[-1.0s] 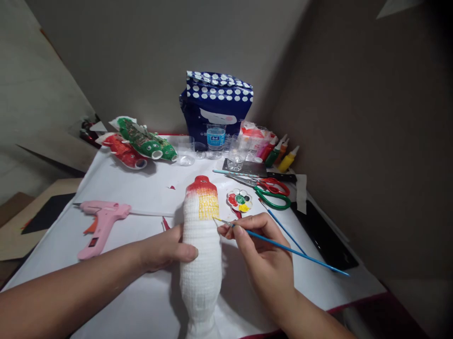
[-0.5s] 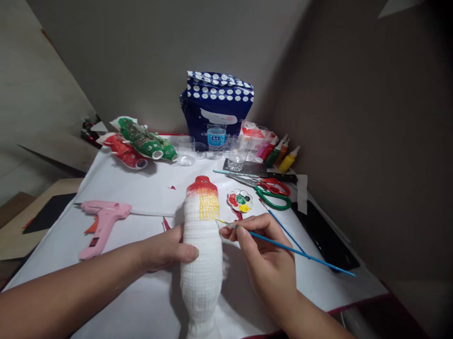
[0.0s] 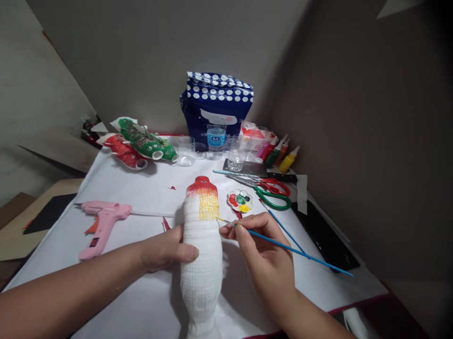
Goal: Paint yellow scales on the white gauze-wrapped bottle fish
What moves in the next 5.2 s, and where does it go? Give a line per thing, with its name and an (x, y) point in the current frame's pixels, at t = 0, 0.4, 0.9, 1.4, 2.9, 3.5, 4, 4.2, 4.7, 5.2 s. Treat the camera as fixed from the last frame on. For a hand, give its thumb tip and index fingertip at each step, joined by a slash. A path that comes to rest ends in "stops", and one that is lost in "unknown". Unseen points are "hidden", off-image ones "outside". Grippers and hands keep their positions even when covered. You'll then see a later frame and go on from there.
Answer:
white gauze-wrapped bottle fish: (202, 256) (202, 255) (202, 254) (201, 253) (202, 243) (202, 243) (204, 246) (203, 248) (199, 257) (199, 260)
long blue paintbrush: (283, 247) (284, 246) (283, 247) (286, 245) (274, 211) (277, 210) (279, 210) (285, 212) (293, 244) (277, 244)
left hand: (198, 257)/(224, 236) (198, 258)/(225, 238) (198, 254)/(226, 234) (196, 257)/(224, 234) (199, 238)/(222, 220) (197, 237)/(214, 221) (197, 238)/(216, 225) (196, 243)/(215, 229) (192, 251)/(218, 238) (193, 254)/(215, 239)
right hand: (238, 224)/(240, 232) (236, 226)/(239, 234) (237, 227)/(238, 234) (241, 225)/(242, 234) (253, 210)/(254, 215) (256, 209)/(256, 212) (256, 209)/(257, 213) (259, 207)/(261, 211) (245, 227)/(248, 230) (233, 225)/(234, 229)

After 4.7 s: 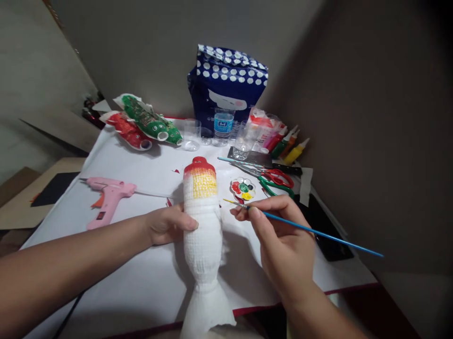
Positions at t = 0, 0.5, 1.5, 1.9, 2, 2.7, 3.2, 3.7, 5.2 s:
long blue paintbrush: (300, 227) (282, 226) stops
right hand: (251, 209)/(254, 212) (238, 208)/(240, 211) (236, 205)/(237, 210) (238, 203)/(241, 209) (238, 203)/(240, 208) (236, 208)/(238, 211) stops

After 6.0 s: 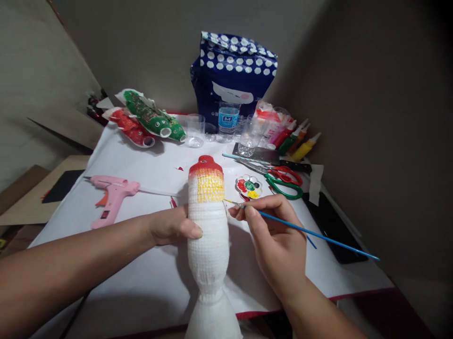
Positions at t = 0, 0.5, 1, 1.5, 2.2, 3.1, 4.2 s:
long blue paintbrush: (299, 229) (327, 245) (317, 195) (294, 198) (294, 197) (291, 216) (293, 216)
left hand: (200, 239)/(227, 229) (201, 227)/(229, 224) (205, 245)/(233, 216) (208, 239)/(231, 211) (206, 241)/(230, 216) (205, 244)/(237, 214) (206, 244)/(233, 221)
right hand: (247, 207)/(248, 212) (275, 212)/(282, 215) (275, 187)/(277, 193) (265, 195)/(267, 198) (266, 194)/(269, 198) (255, 202)/(257, 208) (255, 201)/(259, 208)

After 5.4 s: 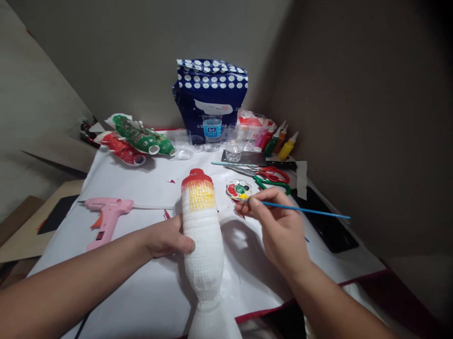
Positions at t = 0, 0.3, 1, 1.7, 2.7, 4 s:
long blue paintbrush: (290, 208) (285, 190) (275, 193) (267, 212) stops
left hand: (193, 251)/(217, 231) (191, 241)/(219, 229) (193, 242)/(220, 230) (192, 244)/(223, 227) (194, 243)/(227, 223) (193, 245)/(226, 223)
right hand: (250, 196)/(255, 202) (256, 190)/(259, 196) (252, 196)/(255, 200) (238, 203)/(240, 209) (233, 202)/(237, 209) (234, 203)/(238, 211)

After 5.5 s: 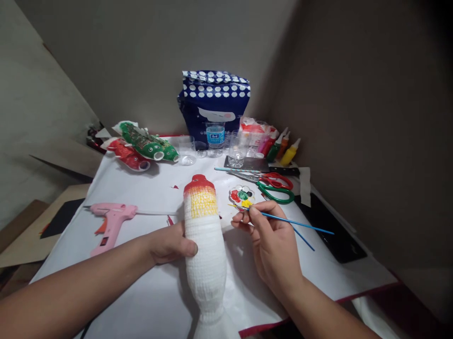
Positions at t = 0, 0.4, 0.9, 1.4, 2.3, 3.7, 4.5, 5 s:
white gauze-wrapped bottle fish: (205, 253) (201, 257) (196, 266) (192, 276) (197, 260) (203, 257) (206, 254) (206, 254)
long blue paintbrush: (281, 219) (287, 223) (293, 224) (298, 212) (292, 191) (269, 194) stops
left hand: (195, 254)/(223, 242) (185, 258)/(220, 239) (174, 271)/(216, 234) (167, 281)/(212, 248) (180, 253)/(221, 233) (195, 239)/(216, 235) (203, 236)/(221, 229) (203, 237)/(221, 230)
right hand: (250, 204)/(253, 211) (254, 207)/(256, 214) (257, 208)/(259, 213) (259, 200)/(263, 205) (260, 192)/(263, 196) (253, 200)/(255, 202) stops

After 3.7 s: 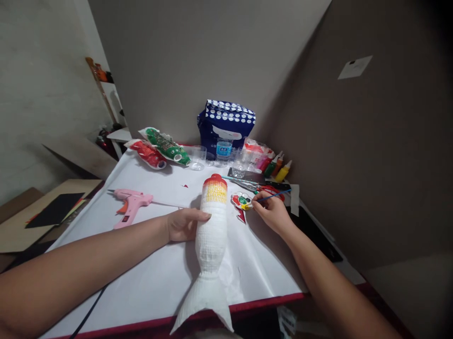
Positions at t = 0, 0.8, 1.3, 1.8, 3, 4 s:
long blue paintbrush: (266, 198) (266, 199) (267, 199) (278, 197) (275, 199) (272, 200)

